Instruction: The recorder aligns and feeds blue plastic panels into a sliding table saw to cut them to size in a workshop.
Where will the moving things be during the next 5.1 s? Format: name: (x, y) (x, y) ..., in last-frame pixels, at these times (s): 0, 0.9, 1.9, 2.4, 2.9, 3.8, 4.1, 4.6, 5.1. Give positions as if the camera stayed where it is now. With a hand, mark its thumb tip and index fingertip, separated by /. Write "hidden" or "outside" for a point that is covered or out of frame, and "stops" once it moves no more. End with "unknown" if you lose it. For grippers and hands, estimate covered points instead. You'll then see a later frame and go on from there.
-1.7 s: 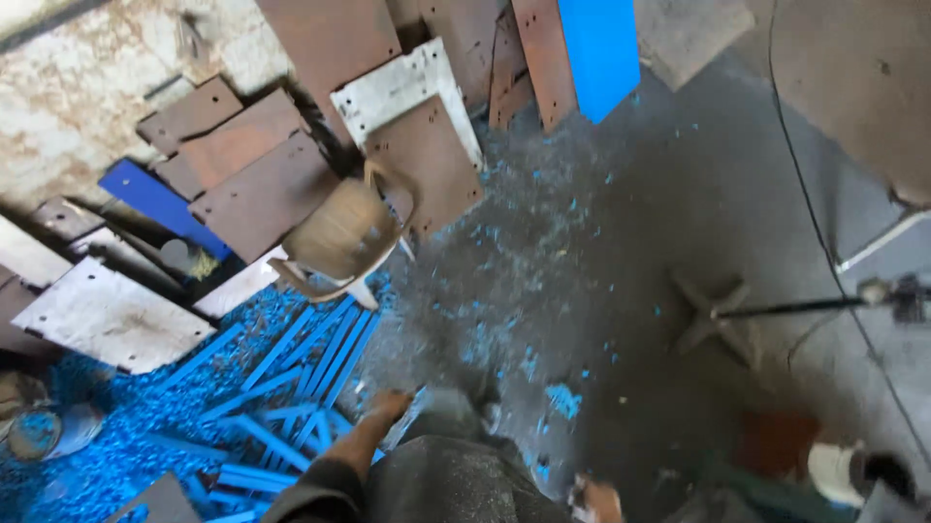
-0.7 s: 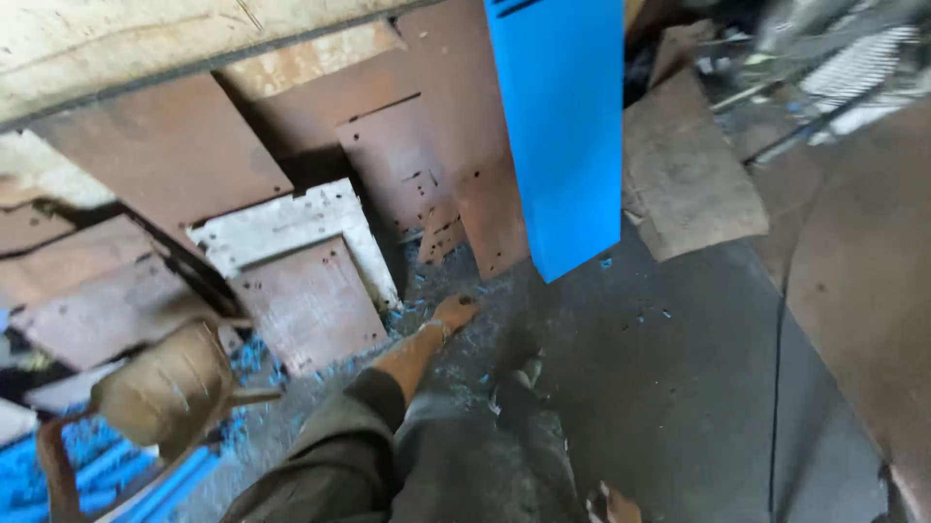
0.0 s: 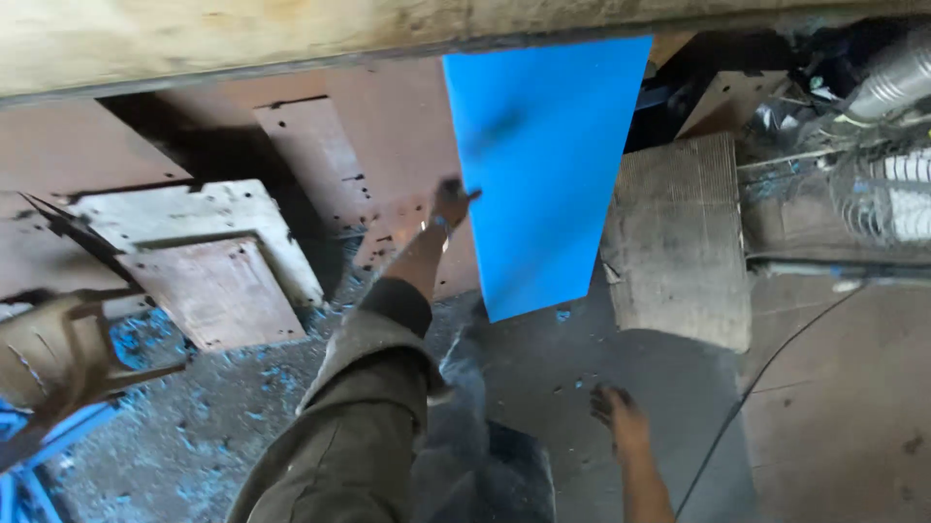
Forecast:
large blue plastic panel: (541, 182) (538, 205) (591, 412) (573, 417) (314, 407) outside outside outside outside
left hand: (484, 186)/(458, 171) (483, 196)/(446, 184) outside/(515, 494) outside outside outside outside outside outside
right hand: (610, 386)/(603, 387) (691, 215)/(686, 224) (648, 347)/(656, 366) (610, 343)/(619, 356) (258, 376)/(283, 373) outside outside outside outside

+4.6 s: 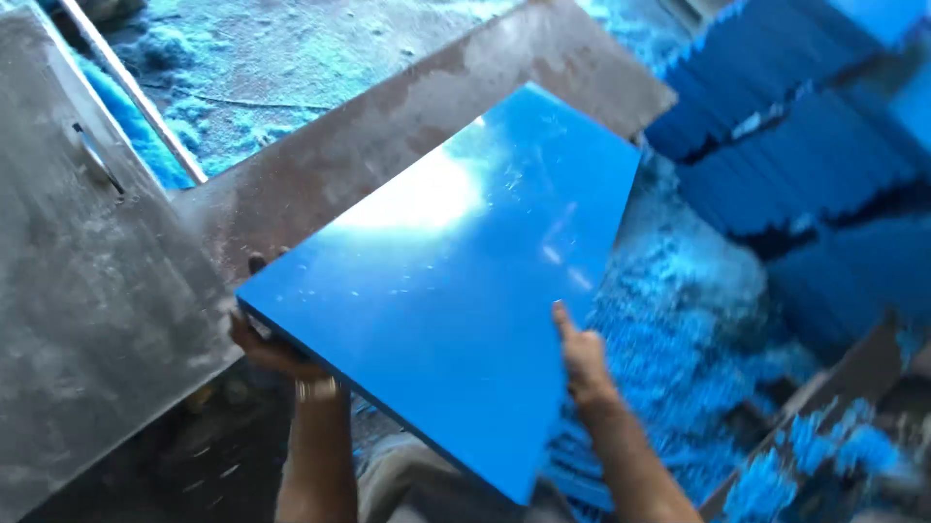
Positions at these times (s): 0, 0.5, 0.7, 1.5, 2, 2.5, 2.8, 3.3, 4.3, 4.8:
large blue plastic panel: (465, 269) (490, 175) (483, 174) (441, 141) (368, 102) (291, 15) stops
rusty metal sliding saw table: (415, 153) (415, 153) (415, 153) (439, 129) (379, 84) (302, 29) (302, 29) (302, 19) outside outside
left hand: (237, 335)/(257, 297) (376, 308)/(380, 322) (351, 309)/(362, 327) (367, 260)/(368, 269) (390, 215)/(390, 223) (445, 99)/(443, 112) (467, 6)/(459, 22) outside outside outside
right hand: (558, 306)/(549, 333) (510, 247)/(500, 268) (526, 223)/(512, 237) (476, 193)/(482, 223) (394, 134)/(400, 154) (497, 82)/(491, 94) (552, 22)/(543, 34) outside unknown

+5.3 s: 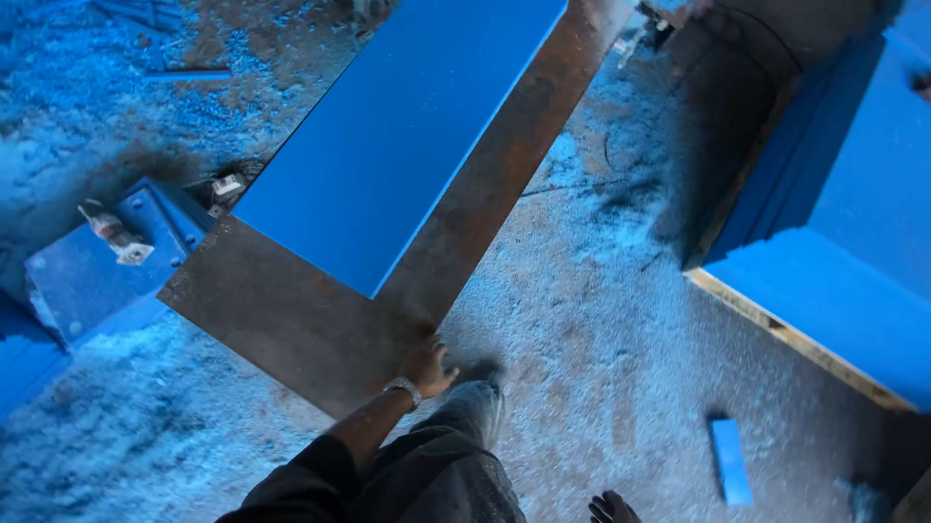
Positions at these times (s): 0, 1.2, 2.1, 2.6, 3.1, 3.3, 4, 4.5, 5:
large blue plastic panel: (415, 102) (415, 102) (429, 126) (443, 124) (448, 202) (491, 168) (528, 66) (529, 40) (532, 52)
rusty metal sliding saw table: (407, 153) (402, 200) (443, 190) (444, 170) stops
left hand: (457, 370)/(447, 349) (511, 225)/(509, 237) (523, 232)/(532, 255) (361, 268)/(320, 319) (383, 288)/(345, 338) (395, 278)/(371, 327) (486, 140)/(448, 174) (558, 63)/(535, 78) (500, 144)/(481, 161)
right hand: (617, 475)/(605, 478) (637, 135)/(632, 145) (574, 58)/(573, 39) (576, 54)/(557, 24) (602, 68)/(608, 24) (636, 42)/(642, 7) outside outside outside

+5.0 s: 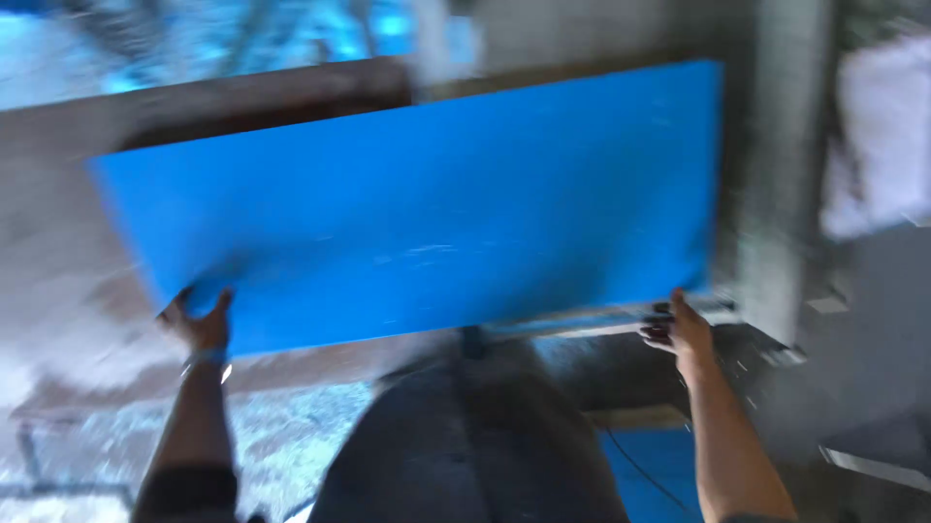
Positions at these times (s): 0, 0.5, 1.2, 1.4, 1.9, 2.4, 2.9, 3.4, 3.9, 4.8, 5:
large blue plastic panel: (429, 211) (456, 220) (447, 202) (446, 202) (465, 185) (443, 192) (474, 195) (428, 174) (439, 184) (470, 200) (469, 201)
rusty metal sliding saw table: (167, 244) (167, 244) (167, 244) (167, 244) (167, 244) (167, 244) (167, 244) (167, 244) (167, 244) (122, 278) (126, 282)
left hand: (230, 292)/(189, 289) (222, 270)/(170, 276) (228, 254)/(175, 258) (230, 254)/(177, 259) (232, 252)/(168, 255) (199, 253)/(199, 260) (362, 328)/(320, 270) (352, 338)/(319, 270) (355, 338)/(318, 269) (345, 343)/(308, 280) (345, 341)/(308, 281)
right hand: (671, 292)/(651, 313) (644, 279)/(648, 284) (657, 270)/(653, 280) (660, 269)/(655, 274) (658, 255)/(656, 257) (567, 310)/(563, 314) (571, 308)/(604, 254) (561, 305)/(592, 241) (557, 306)/(588, 242) (569, 313)/(592, 246) (566, 315)/(590, 247)

